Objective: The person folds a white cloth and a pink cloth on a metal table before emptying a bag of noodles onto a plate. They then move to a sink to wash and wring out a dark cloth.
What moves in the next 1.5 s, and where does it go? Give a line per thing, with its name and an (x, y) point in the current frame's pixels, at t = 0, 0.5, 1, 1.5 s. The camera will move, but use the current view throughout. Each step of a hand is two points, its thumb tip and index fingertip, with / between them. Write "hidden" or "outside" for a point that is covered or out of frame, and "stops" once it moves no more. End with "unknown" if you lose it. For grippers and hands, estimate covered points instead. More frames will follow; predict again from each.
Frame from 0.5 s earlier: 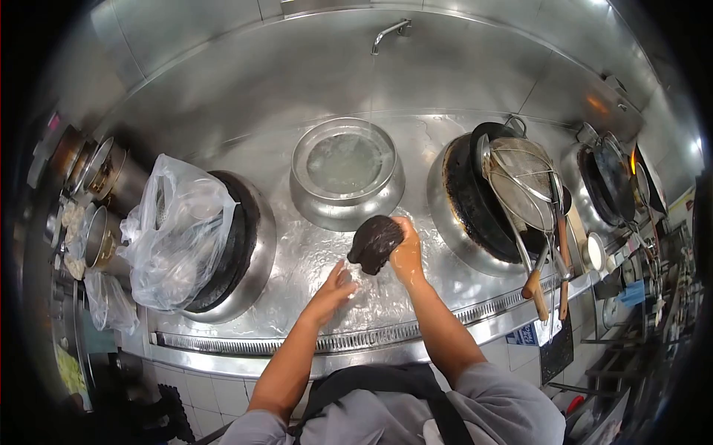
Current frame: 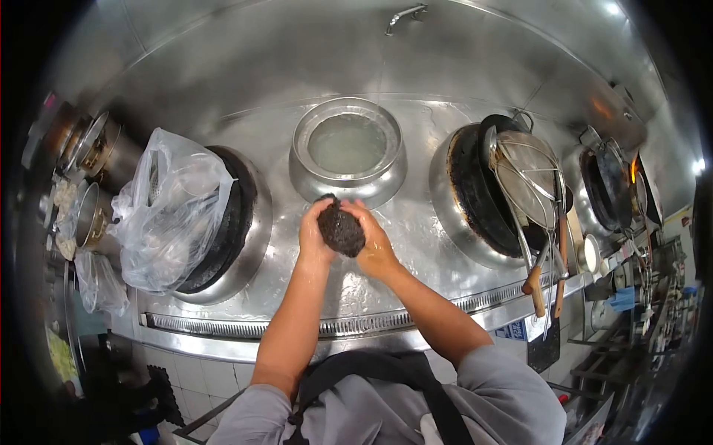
dark wet cloth: (341, 230) (374, 212) (366, 257) (385, 291)
left hand: (325, 201)/(339, 199) (368, 210)/(364, 189) (398, 294)/(401, 285) (391, 308)/(397, 288)
right hand: (350, 234)/(350, 207) (399, 183)/(380, 182) (348, 258)/(342, 261) (364, 247)/(360, 247)

